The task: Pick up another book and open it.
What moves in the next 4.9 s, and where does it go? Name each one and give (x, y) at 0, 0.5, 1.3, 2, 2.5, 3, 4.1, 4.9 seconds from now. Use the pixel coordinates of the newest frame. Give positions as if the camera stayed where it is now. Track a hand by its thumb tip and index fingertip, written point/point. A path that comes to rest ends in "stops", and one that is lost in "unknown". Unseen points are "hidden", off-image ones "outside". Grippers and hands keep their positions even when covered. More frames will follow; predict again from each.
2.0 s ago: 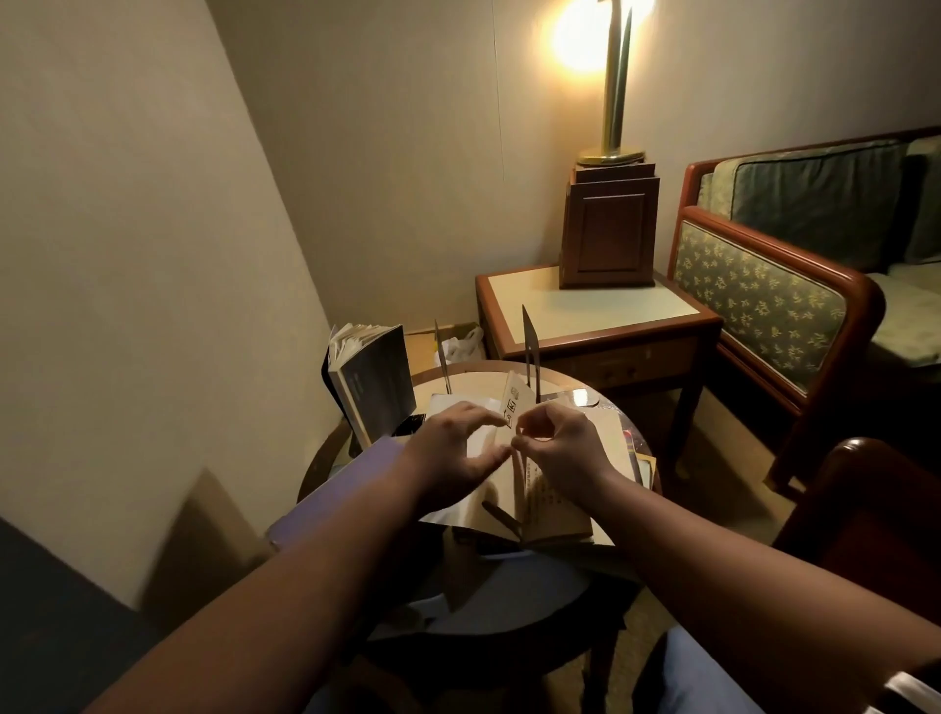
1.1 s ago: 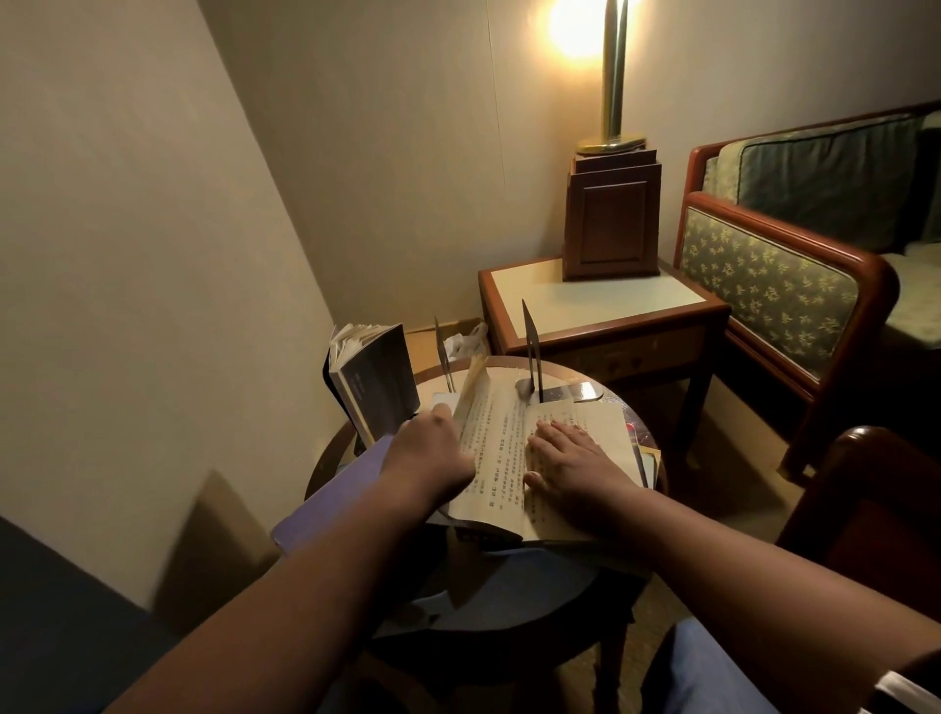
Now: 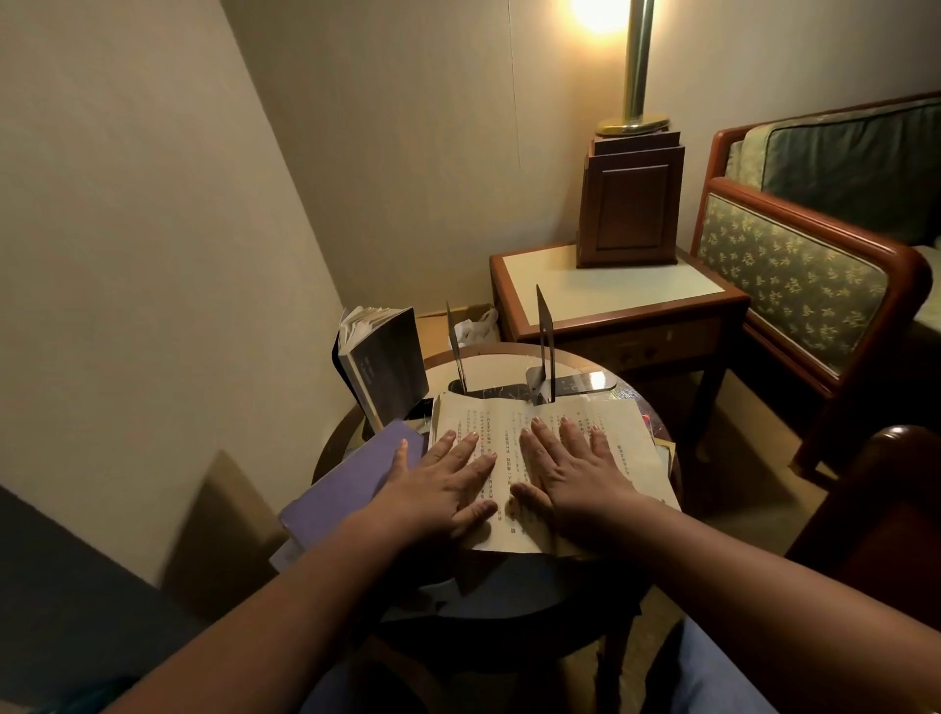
left hand: (494, 497)/(492, 443) (500, 450)/(493, 405) (498, 486)/(485, 431) (494, 480)/(489, 425) (469, 473)/(467, 431) (479, 445)/(466, 391) (502, 396)/(483, 364) (495, 396)/(475, 367)
right hand: (513, 481)/(527, 424) (514, 482)/(526, 425) (514, 484)/(523, 424) (511, 479)/(523, 420) (511, 479)/(523, 420) (511, 477)/(524, 419) (533, 450)/(517, 419) (569, 434)/(556, 417)

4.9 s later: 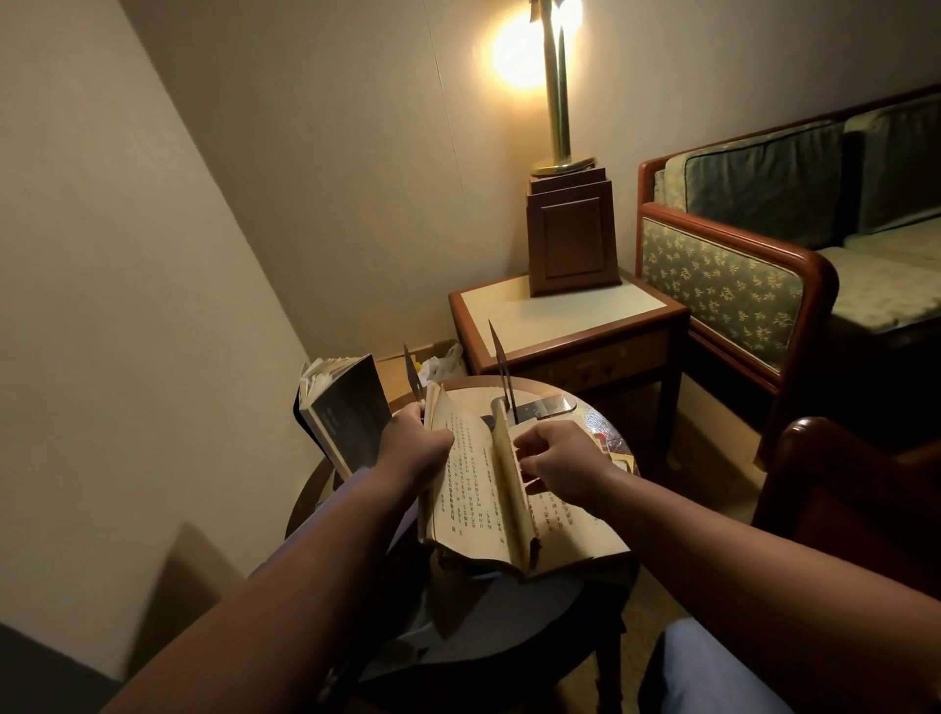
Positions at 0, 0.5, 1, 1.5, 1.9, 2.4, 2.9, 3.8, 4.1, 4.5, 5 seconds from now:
paperback with blue and sunset cover: (512, 493) (495, 497) (487, 505) (493, 504) (496, 506) (499, 504) (495, 505) (500, 508) (491, 515) stops
left hand: (454, 433)/(433, 407) (429, 450)/(415, 427) (406, 479)/(374, 420) (407, 489)/(410, 469) (409, 510)/(405, 482) (426, 478)/(424, 450) (423, 512)/(425, 466) (415, 488)/(400, 450) stops
right hand: (528, 461)/(515, 446) (463, 493)/(466, 477) (446, 470)/(451, 436) (434, 483)/(424, 455) (420, 519)/(429, 464) (424, 519)/(428, 463) (424, 524)/(428, 465) (427, 518)/(433, 462) (489, 493)/(488, 438) (517, 480)/(513, 424) (467, 496)/(469, 463)

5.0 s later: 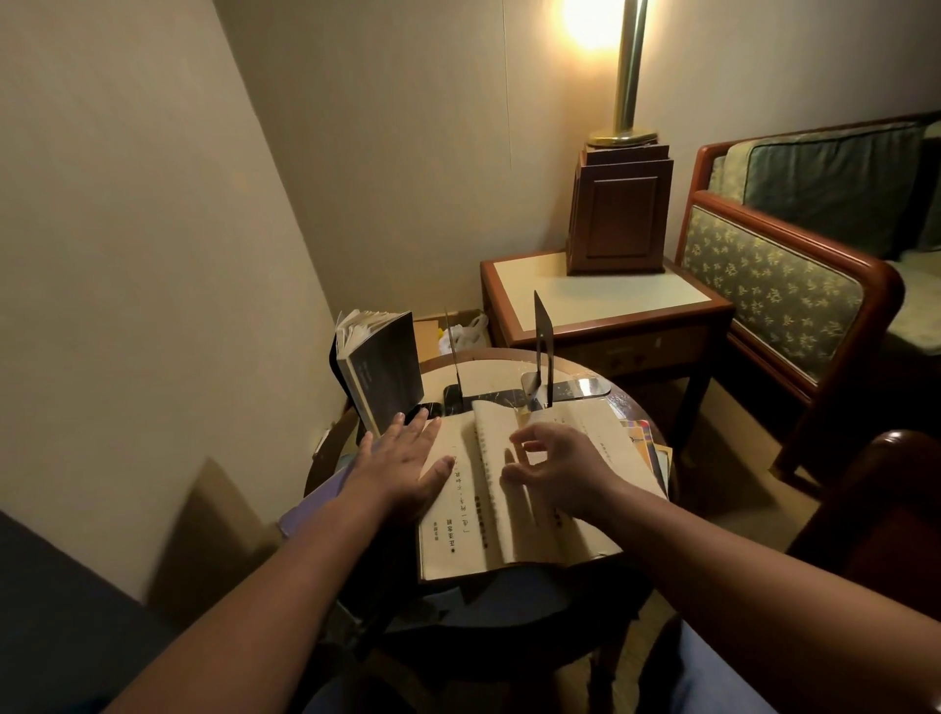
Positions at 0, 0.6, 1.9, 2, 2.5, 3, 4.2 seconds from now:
left hand: (453, 454)/(436, 413) (447, 455)/(432, 401) (466, 494)/(463, 438) (466, 516)/(467, 449) (463, 470)/(465, 428) (471, 480)/(462, 428) (417, 438)/(396, 404)
right hand: (507, 467)/(511, 434) (496, 433)/(531, 394) (473, 484)/(469, 433) (474, 484)/(471, 432) (481, 478)/(480, 425) (480, 479)/(475, 426) (467, 478)/(464, 429)

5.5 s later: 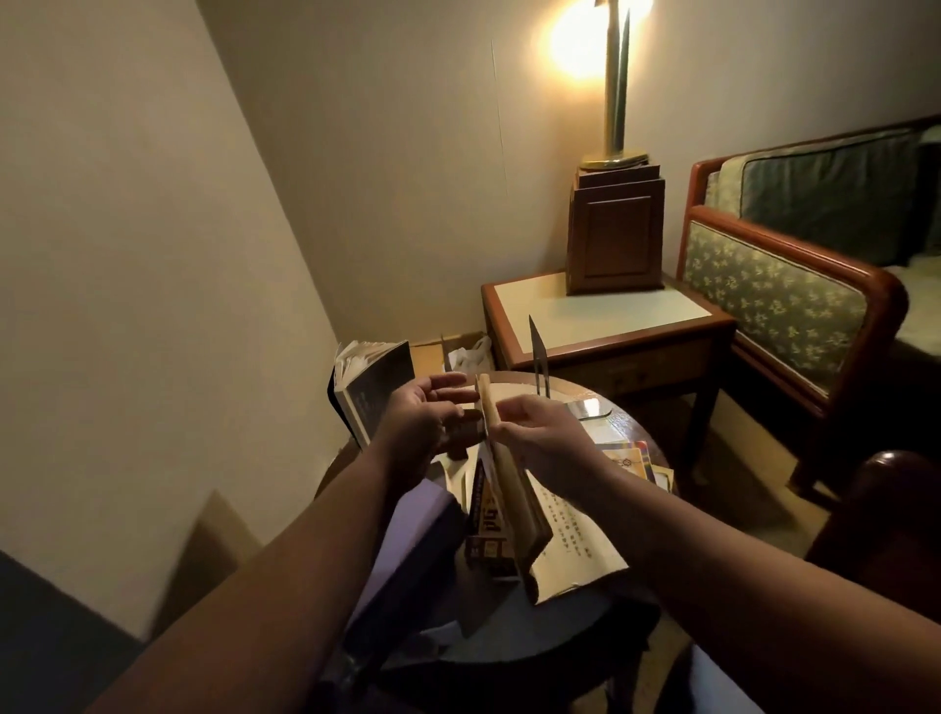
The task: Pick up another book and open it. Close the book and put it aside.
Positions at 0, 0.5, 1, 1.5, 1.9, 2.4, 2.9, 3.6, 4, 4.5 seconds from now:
paperback with blue and sunset cover: (526, 498) (561, 501) (575, 514) (583, 518) (590, 514) (580, 499) (412, 413) (378, 379) (383, 382) (384, 404)
worn black book: (373, 386) (373, 386) (373, 386) (373, 386) (373, 386) (373, 386) (373, 386) (373, 386) (373, 386) (360, 412)
left hand: (462, 413)/(467, 384) (520, 455)/(524, 435) (537, 471)/(530, 454) (552, 490)/(524, 459) (546, 485)/(539, 463) (539, 478)/(537, 442) (367, 401)/(369, 364) (349, 365)/(354, 328) (363, 364)/(365, 333) (364, 395)/(357, 358)
right hand: (486, 422)/(486, 413) (577, 417)/(575, 410) (583, 471)/(581, 433) (554, 507)/(561, 467) (589, 499)/(571, 459) (570, 488)/(560, 447) (533, 511)/(522, 467) (535, 510)/(519, 466) (532, 515)/(540, 502) (529, 509)/(523, 473)

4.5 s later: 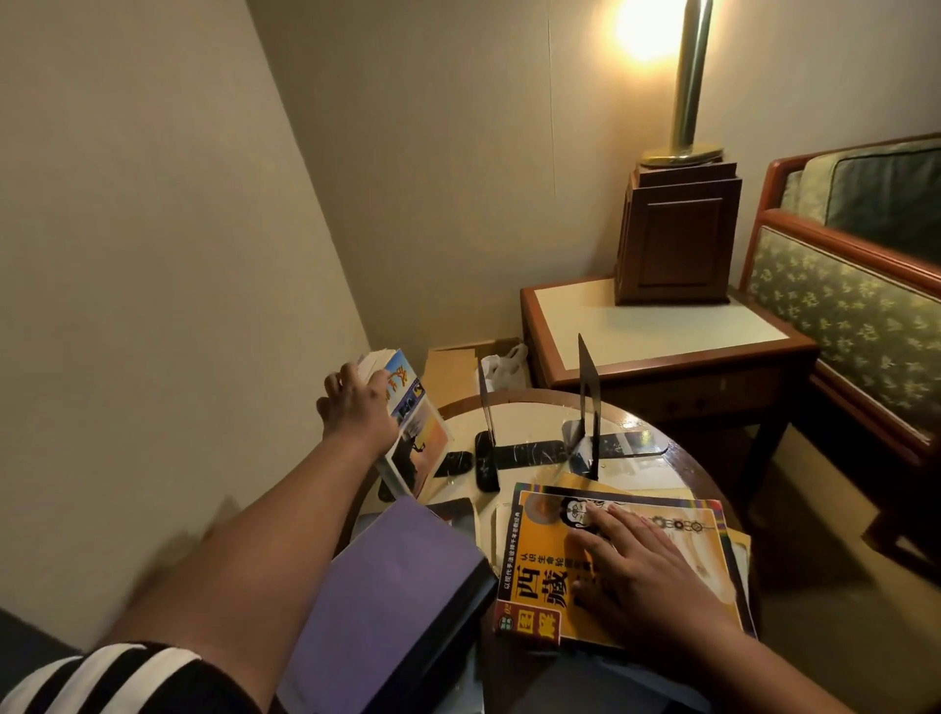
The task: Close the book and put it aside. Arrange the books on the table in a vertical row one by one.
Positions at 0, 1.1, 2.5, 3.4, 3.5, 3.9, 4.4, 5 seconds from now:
paperback with blue and sunset cover: (410, 427) (392, 418) (398, 427) (403, 425) stops
thick yellow book: (615, 567) (615, 567) (615, 567) (648, 537) (652, 535) (652, 537) (647, 502) (587, 438)
worn black book: (381, 449) (354, 394) (350, 444) (359, 467) (361, 471) (363, 474) (366, 473) (368, 467)
right hand: (575, 584)/(566, 527) (387, 417)/(395, 401) (466, 466)/(464, 436) (574, 629)/(531, 524) (570, 633)/(529, 527) (561, 648)/(512, 554) (555, 508)/(536, 476) (602, 378)/(613, 356)

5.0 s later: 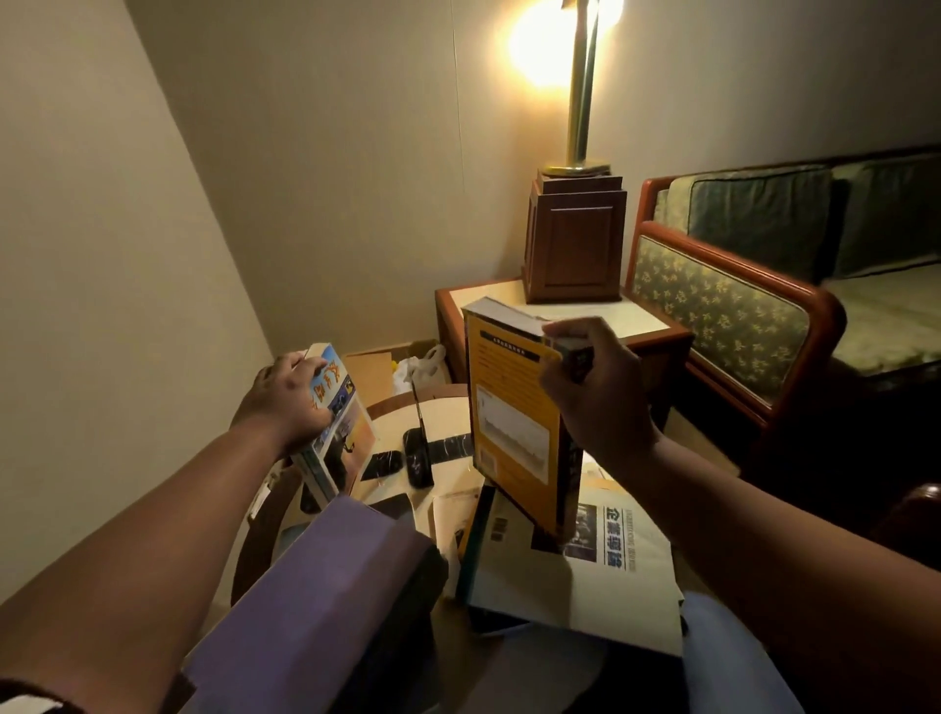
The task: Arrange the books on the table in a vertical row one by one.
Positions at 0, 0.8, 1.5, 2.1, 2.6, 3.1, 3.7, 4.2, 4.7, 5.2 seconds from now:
paperback with blue and sunset cover: (337, 427) (335, 426) (331, 429) (317, 431) (315, 469) (312, 469) stops
thick yellow book: (522, 420) (550, 419) (388, 305) (367, 411) (342, 413) (338, 413) (324, 415) (325, 414) (333, 418) (333, 418)
pale book with teal spine: (573, 562) (573, 562) (573, 562) (573, 562) (573, 562) (573, 562) (573, 562) (573, 562) (573, 562) (578, 539)
left hand: (325, 409)/(317, 361) (326, 403)/(319, 361) (331, 402)/(327, 367) (354, 396)/(325, 355) (357, 414)/(312, 340) (349, 423)/(316, 342) (333, 427)/(308, 343) (333, 427)/(317, 349) stops
right hand: (542, 352)/(550, 331) (558, 368)/(532, 340) (379, 251)/(370, 207) (346, 368)/(342, 334) (317, 354)/(341, 331) (336, 381)/(349, 414) (325, 396)/(332, 411) (337, 410)/(346, 430) (494, 531)/(491, 523) (541, 619)/(499, 521)

